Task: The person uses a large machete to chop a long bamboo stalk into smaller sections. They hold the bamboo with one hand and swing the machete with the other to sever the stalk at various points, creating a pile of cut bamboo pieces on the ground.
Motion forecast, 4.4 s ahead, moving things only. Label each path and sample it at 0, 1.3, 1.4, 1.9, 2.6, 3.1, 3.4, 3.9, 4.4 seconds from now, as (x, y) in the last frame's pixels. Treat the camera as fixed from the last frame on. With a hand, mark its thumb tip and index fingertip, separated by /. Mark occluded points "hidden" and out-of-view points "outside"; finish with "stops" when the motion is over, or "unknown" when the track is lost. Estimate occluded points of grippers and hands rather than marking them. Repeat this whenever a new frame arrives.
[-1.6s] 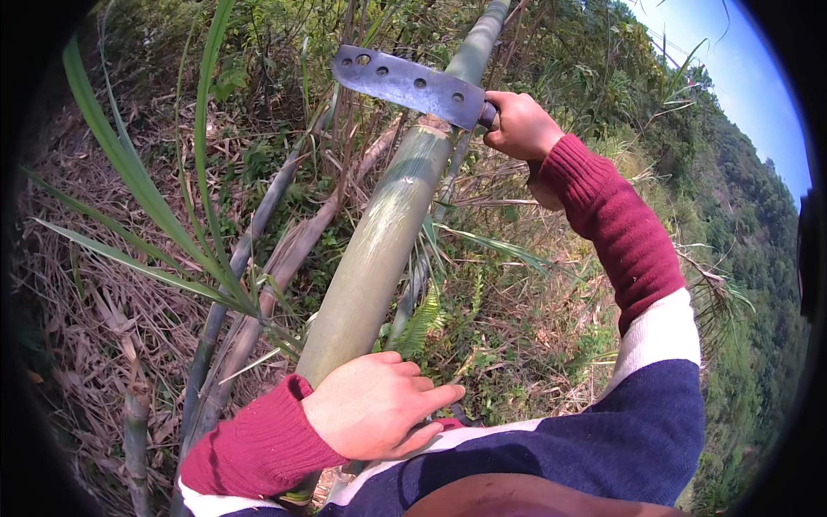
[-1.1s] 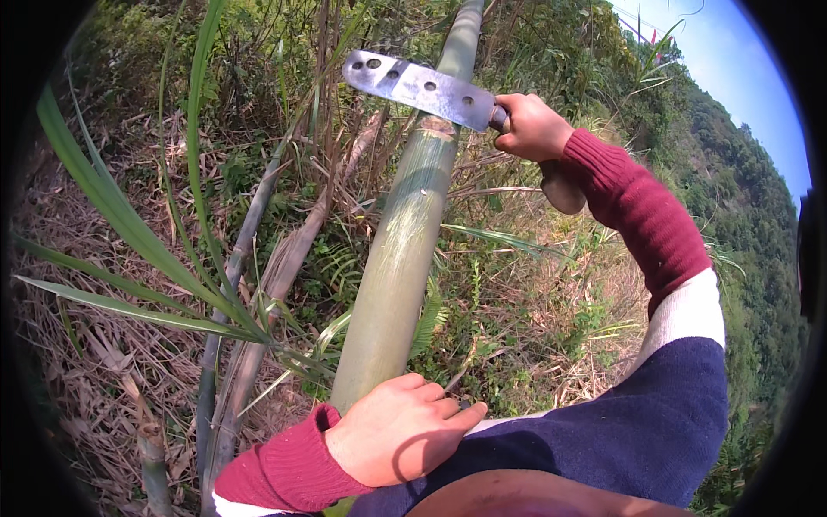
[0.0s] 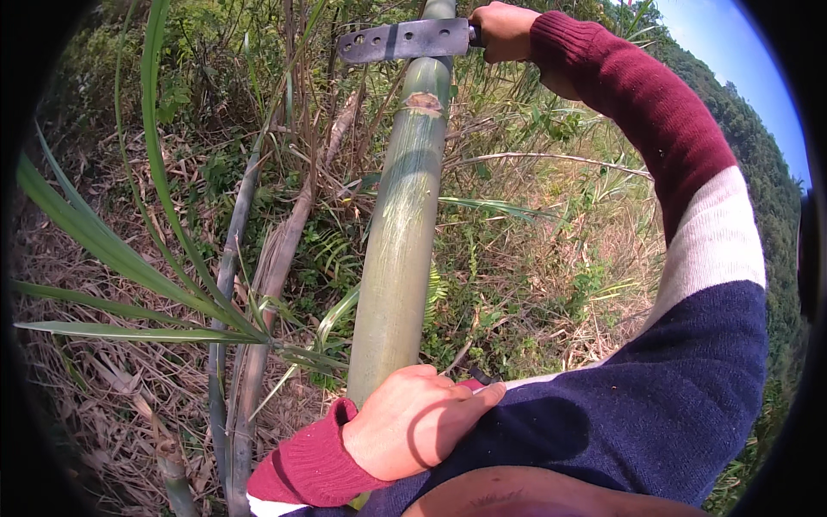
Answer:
machete with holes in the blade: (433, 39) (436, 42) (408, 89) (392, 90) (492, 132) (493, 428) (484, 393) (480, 323) (489, 149)
left hand: (465, 420)/(493, 388) (462, 426)/(494, 392) (460, 421)/(489, 385) (453, 425)/(485, 391) (446, 426)/(477, 381) (301, 338)/(272, 280) (185, 315)/(189, 285) (326, 310)/(296, 277) (410, 333)/(341, 288)
right hand: (503, 57)/(479, 45) (494, 89)/(478, 67) (479, 112)/(460, 87) (461, 107)/(444, 85) (492, 182)/(496, 175) (503, 447)/(507, 439) (490, 416)/(491, 411) (486, 346)/(493, 343) (493, 206)/(494, 190)

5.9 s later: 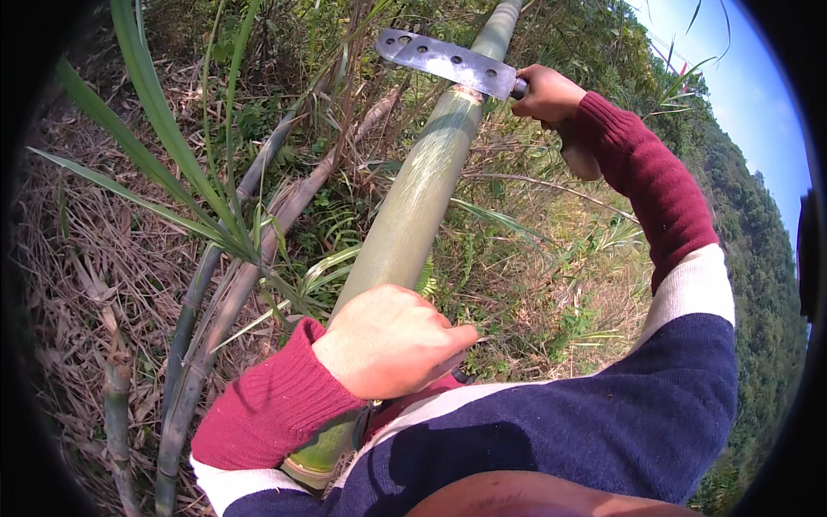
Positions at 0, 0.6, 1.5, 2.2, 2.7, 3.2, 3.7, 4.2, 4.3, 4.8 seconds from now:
machete with holes in the blade: (472, 71) (493, 51) (451, 108) (552, 81) (487, 389) (467, 341) (489, 72) (491, 63) (487, 65) (441, 71)
left hand: (449, 352)/(438, 344) (440, 360)/(435, 350) (420, 406)/(454, 398) (118, 327)/(93, 224) (434, 164)/(415, 68) (377, 136)/(345, 112) (342, 359)/(263, 297) (349, 348)/(277, 297) stops
right hand: (517, 105)/(525, 99) (518, 90)/(528, 88) (513, 149)/(507, 128) (550, 123)/(558, 125) (485, 415)/(488, 411) (467, 365)/(476, 362) (477, 100)/(476, 97) (493, 75)/(490, 53) (488, 83)/(485, 64) (480, 109)/(483, 81)

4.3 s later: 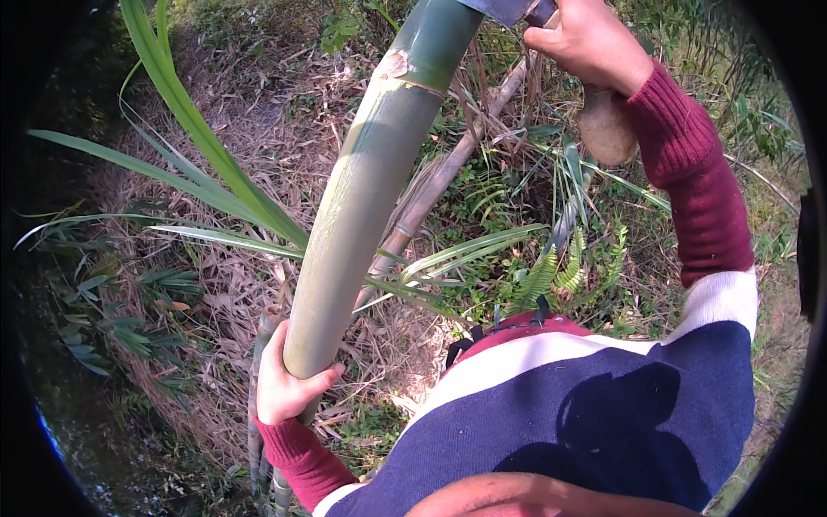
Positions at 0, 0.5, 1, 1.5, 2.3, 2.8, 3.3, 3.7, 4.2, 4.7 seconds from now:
machete with holes in the blade: (514, 10) (434, 57) (492, 20) (426, 33) (449, 9) (430, 13) (455, 8) (454, 39) (444, 38) (444, 33)
right hand: (526, 39)/(516, 8) (524, 87)/(514, 40) (514, 46)/(511, 15) (518, 65)/(509, 32) (528, 50)/(521, 19) (540, 46)/(524, 9) (543, 40)/outside (554, 63)/(546, 22) (535, 56)/(526, 15) (535, 67)/(524, 29)

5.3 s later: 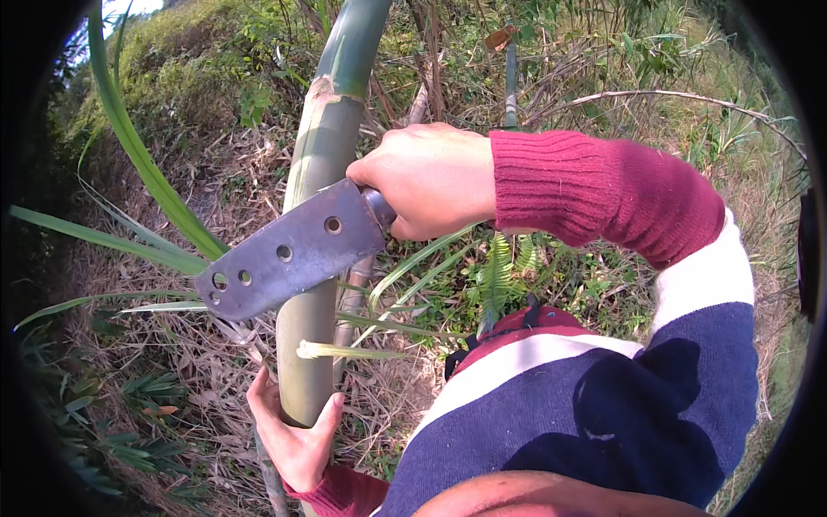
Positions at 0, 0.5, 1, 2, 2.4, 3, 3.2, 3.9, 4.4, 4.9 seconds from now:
machete with holes in the blade: (317, 239) (350, 46) (332, 49) (412, 259) (466, 299) (444, 427) (428, 447) outside outside outside
left hand: (337, 408)/(273, 376) (323, 441)/(281, 430) (284, 444)/(277, 438) (269, 440)/(281, 432) (285, 435)/(288, 435) (345, 456)/(306, 449) outside outside outside unknown
right hand: (405, 201)/(387, 181) (406, 71)/(411, 47) (387, 90)/(382, 63) (444, 273)/(430, 265) (501, 306)/(494, 299) (440, 392)/(427, 386) (436, 446)/(425, 442) outside outside outside

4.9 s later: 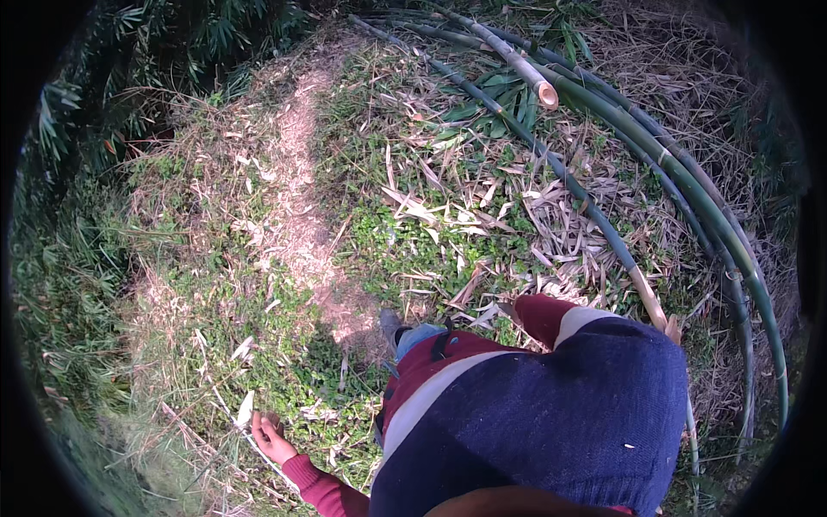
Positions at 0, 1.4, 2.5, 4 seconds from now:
machete with holes in the blade: (508, 310) (384, 84) hidden hidden
long bamboo pole with a pale thick end: (488, 39) (485, 67) (531, 197) (674, 403)
left hand: (266, 420)/(260, 413) (363, 89)/(347, 95) (524, 78)/(524, 97) (737, 335)/(726, 323)
right hand: (511, 319)/(511, 314) (505, 82)/(516, 74) (573, 153)/(583, 151) (738, 451)/(748, 445)

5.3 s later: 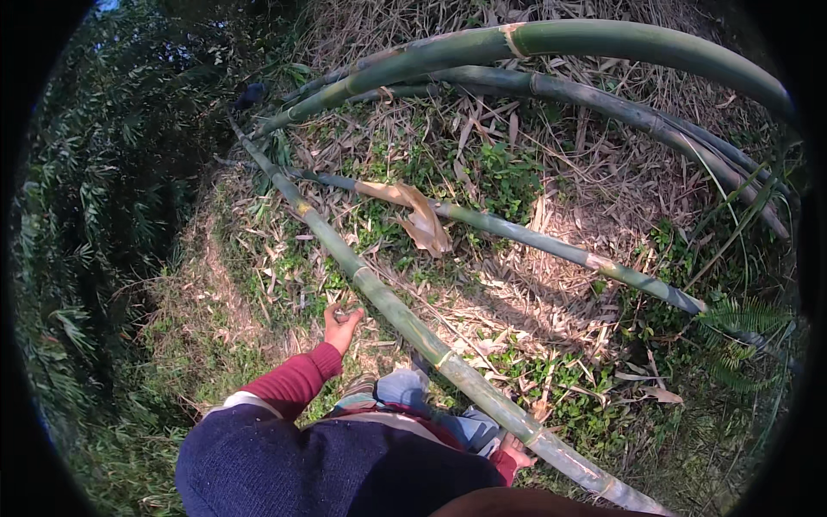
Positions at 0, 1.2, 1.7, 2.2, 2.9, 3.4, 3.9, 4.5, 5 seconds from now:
long bamboo pole with a pale thick end: (420, 336) (376, 312) (352, 336) stops
left hand: (369, 318)/(355, 314) (422, 393)/(417, 391) (392, 399)/(382, 397) (358, 396)/(348, 397) (353, 385)/(348, 386) (344, 380)/(335, 376) (359, 370)/(355, 368) (367, 379)/(361, 378) (341, 373)/(335, 370)
right hand: (546, 454)/(536, 430) (446, 386)/(465, 369) (519, 358)/(528, 353) (434, 165)/(405, 179) (436, 235)/(434, 238) (355, 150)/(297, 165) (356, 331)/(361, 312) (551, 375)/(557, 367) (434, 189)/(404, 149)

